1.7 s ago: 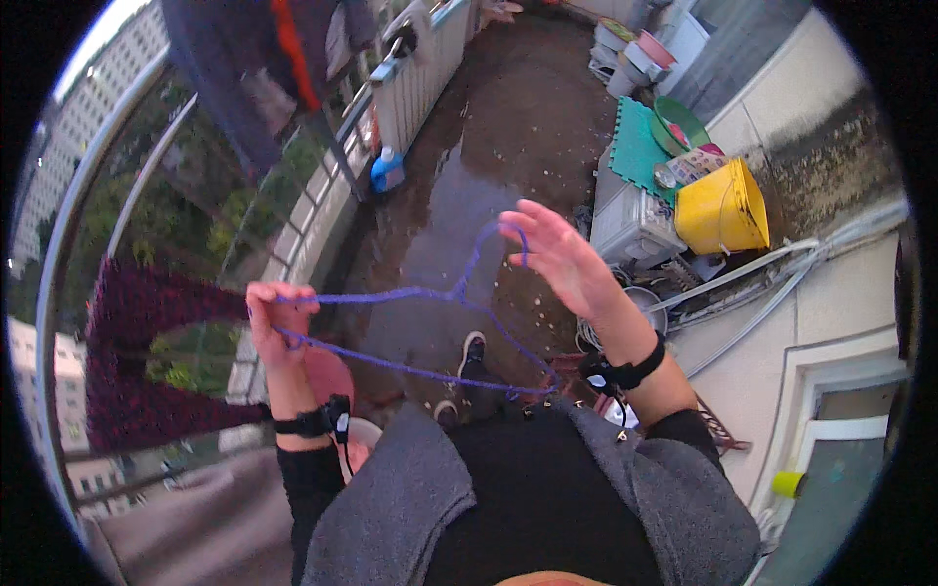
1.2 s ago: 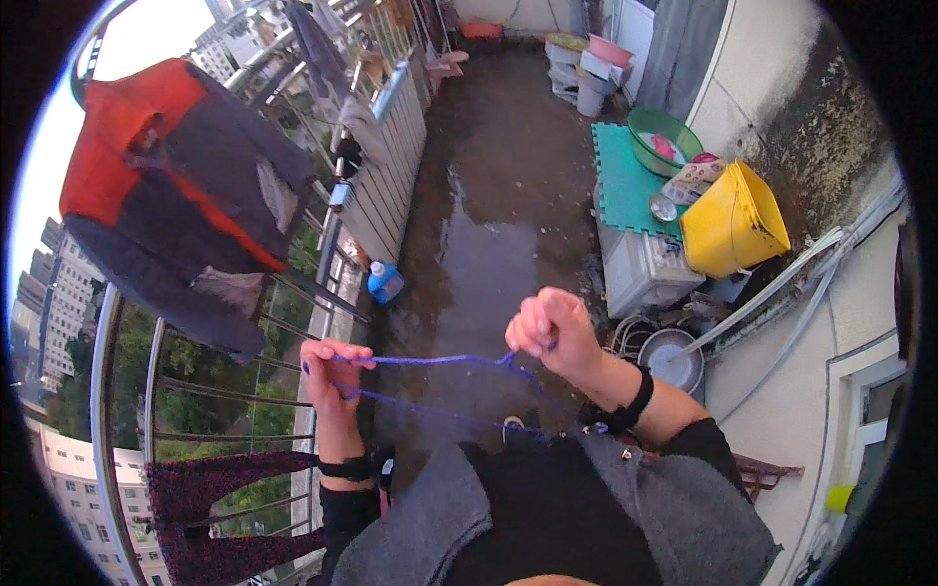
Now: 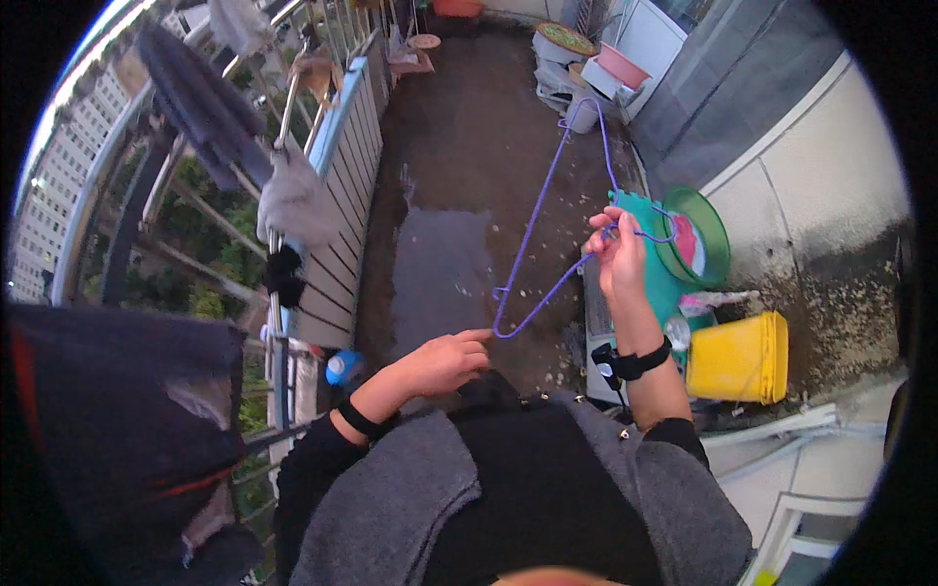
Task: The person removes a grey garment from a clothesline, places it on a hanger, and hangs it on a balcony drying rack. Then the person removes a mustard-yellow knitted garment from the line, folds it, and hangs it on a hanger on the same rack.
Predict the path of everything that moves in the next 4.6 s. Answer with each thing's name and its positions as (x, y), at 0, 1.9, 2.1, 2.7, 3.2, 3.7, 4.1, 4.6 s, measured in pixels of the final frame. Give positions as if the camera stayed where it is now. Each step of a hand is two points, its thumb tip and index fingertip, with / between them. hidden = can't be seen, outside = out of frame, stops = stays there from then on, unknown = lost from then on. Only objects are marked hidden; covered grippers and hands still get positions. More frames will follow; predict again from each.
purple clothes hanger: (569, 223) (469, 1) outside (396, 12) (397, 8) (392, 5) (400, 10) outside
left hand: (478, 379)/(494, 369) (369, 22)/(341, 19) (372, 9)/(347, 6) (376, 13)/(366, 13) (376, 5)/(368, 8) (369, 1)/(362, 6) (372, 3)/(365, 8) outside
right hand: (629, 214)/(609, 214) outside outside (387, 4)/(384, 8) (385, 8)/(388, 7) (384, 5)/(385, 4) (386, 8)/(388, 8) outside

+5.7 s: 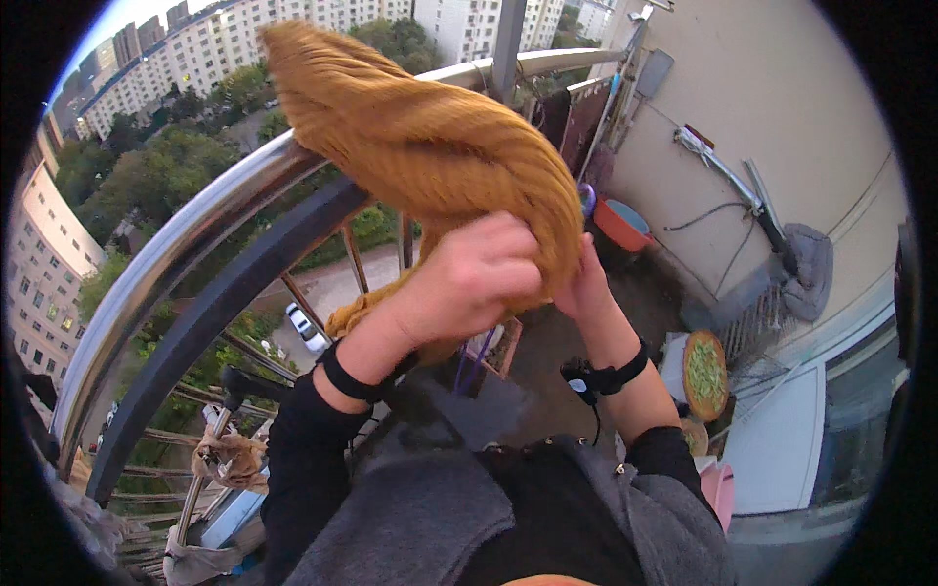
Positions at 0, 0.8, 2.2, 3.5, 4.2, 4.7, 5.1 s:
purple clothes hanger: (484, 352) (620, 275) hidden hidden hidden hidden hidden
mustard-yellow knitted sweater: (462, 168) (620, 410) outside hidden hidden hidden hidden
left hand: (510, 283)/(514, 281) (576, 426)/(584, 399) unknown
right hand: (574, 234)/(537, 214) (662, 393)/(642, 352) outside unknown

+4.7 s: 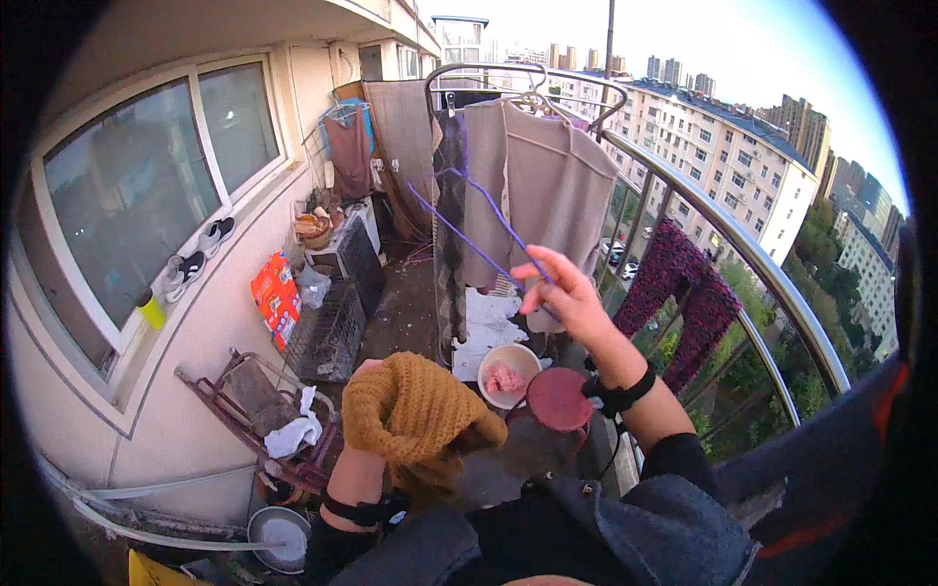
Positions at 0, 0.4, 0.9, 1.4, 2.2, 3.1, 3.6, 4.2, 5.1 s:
purple clothes hanger: (476, 220) (487, 135) (486, 115) (492, 130) stops
mustard-yellow knitted sweater: (418, 418) (424, 336) (413, 285) (412, 253) (449, 270) (410, 260) (408, 275) (432, 269) (462, 288)
left hand: (369, 375)/(384, 366) (399, 304)/(406, 297) (401, 258)/(407, 254) (391, 221)/(403, 216) (436, 241)/(442, 236) (405, 226)/(405, 219) (411, 240)/(410, 228) (418, 247)/(425, 227) (466, 252)/(474, 243)
right hand: (542, 291)/(531, 250) (536, 174)/(529, 151) (527, 136)/(526, 119) (487, 215)/(497, 181) (457, 225)/(461, 217) (430, 275)/(430, 262) (454, 227)/(451, 226) (463, 227)/(458, 226) (449, 287)/(448, 272)

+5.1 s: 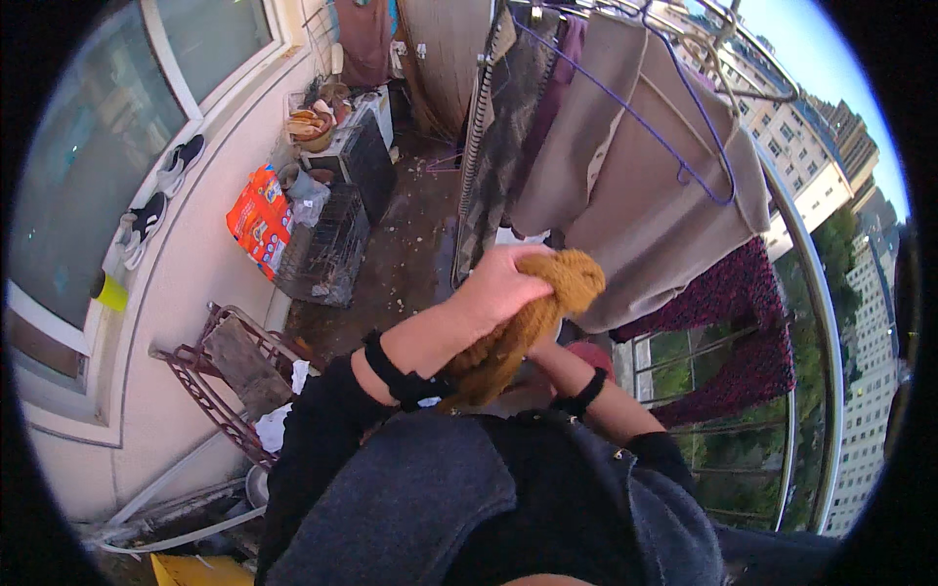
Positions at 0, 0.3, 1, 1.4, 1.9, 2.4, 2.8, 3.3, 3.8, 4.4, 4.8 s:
mustard-yellow knitted sweater: (525, 322) (528, 330) (519, 290) (517, 325) (542, 306) (558, 325) (543, 316) (533, 317) (545, 323) (551, 310) (530, 324)
left hand: (550, 286)/(563, 266) (543, 310)/(559, 274) (512, 292)/(520, 246) (514, 312)/(529, 290) (514, 341)/(532, 325) (529, 348)/(550, 332) (513, 315)/(523, 295) (510, 318)/(513, 309) (514, 344)/(519, 336) (516, 354)/(522, 347) (497, 285)/(506, 275)

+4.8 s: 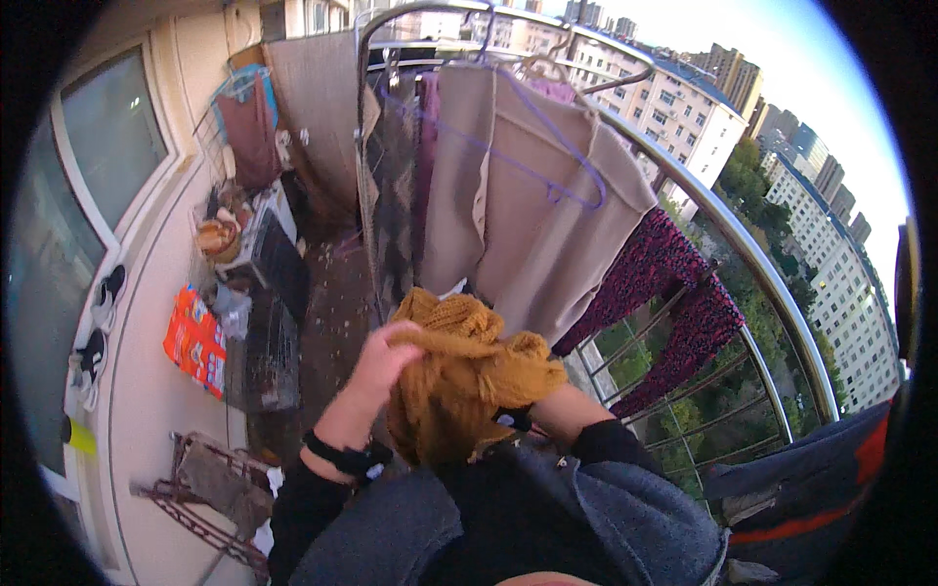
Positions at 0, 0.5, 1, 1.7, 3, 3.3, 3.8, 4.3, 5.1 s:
mustard-yellow knitted sweater: (462, 374) (405, 349) (389, 358) (417, 388) (438, 364) (440, 375) (427, 367) (432, 375) (420, 375)
left hand: (420, 349)/(425, 338) (258, 269)/(263, 259) (341, 270)/(350, 258) (374, 330)/(379, 321) (358, 352)/(355, 351) (387, 354)/(401, 350) (422, 328)/(417, 308) (444, 343)/(443, 314) unknown

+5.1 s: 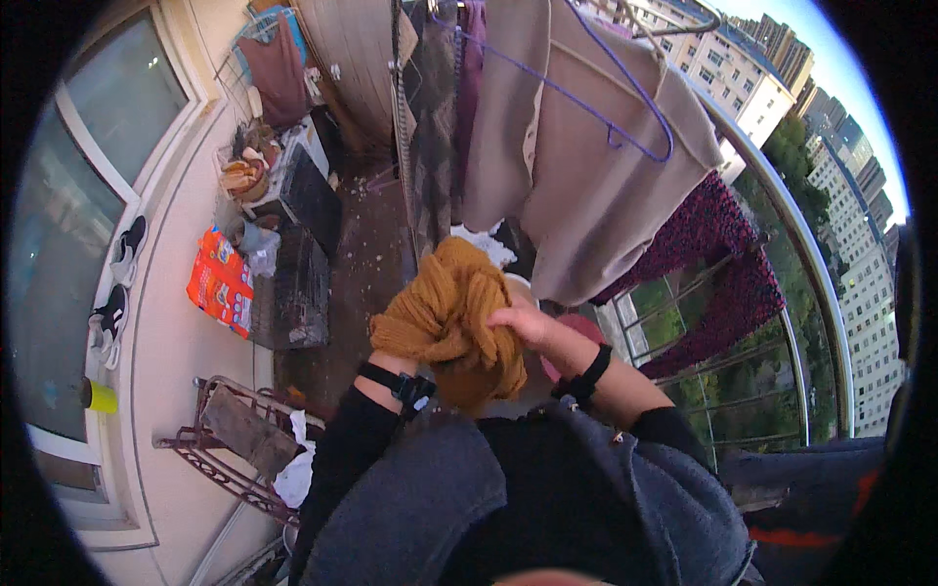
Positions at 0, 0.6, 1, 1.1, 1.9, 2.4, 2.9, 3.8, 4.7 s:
mustard-yellow knitted sweater: (454, 319) (445, 322) (445, 329) (446, 328) (452, 345) (457, 346) (454, 333) (455, 325) (447, 309)
right hand: (485, 315)/(470, 298) (486, 298)/(466, 276) (488, 310)/(464, 290) (486, 311)/(461, 290) (472, 319)/(447, 302) (471, 321)/(441, 305) (477, 306)/(467, 295) (485, 308)/(464, 289) (480, 294)/(466, 276)

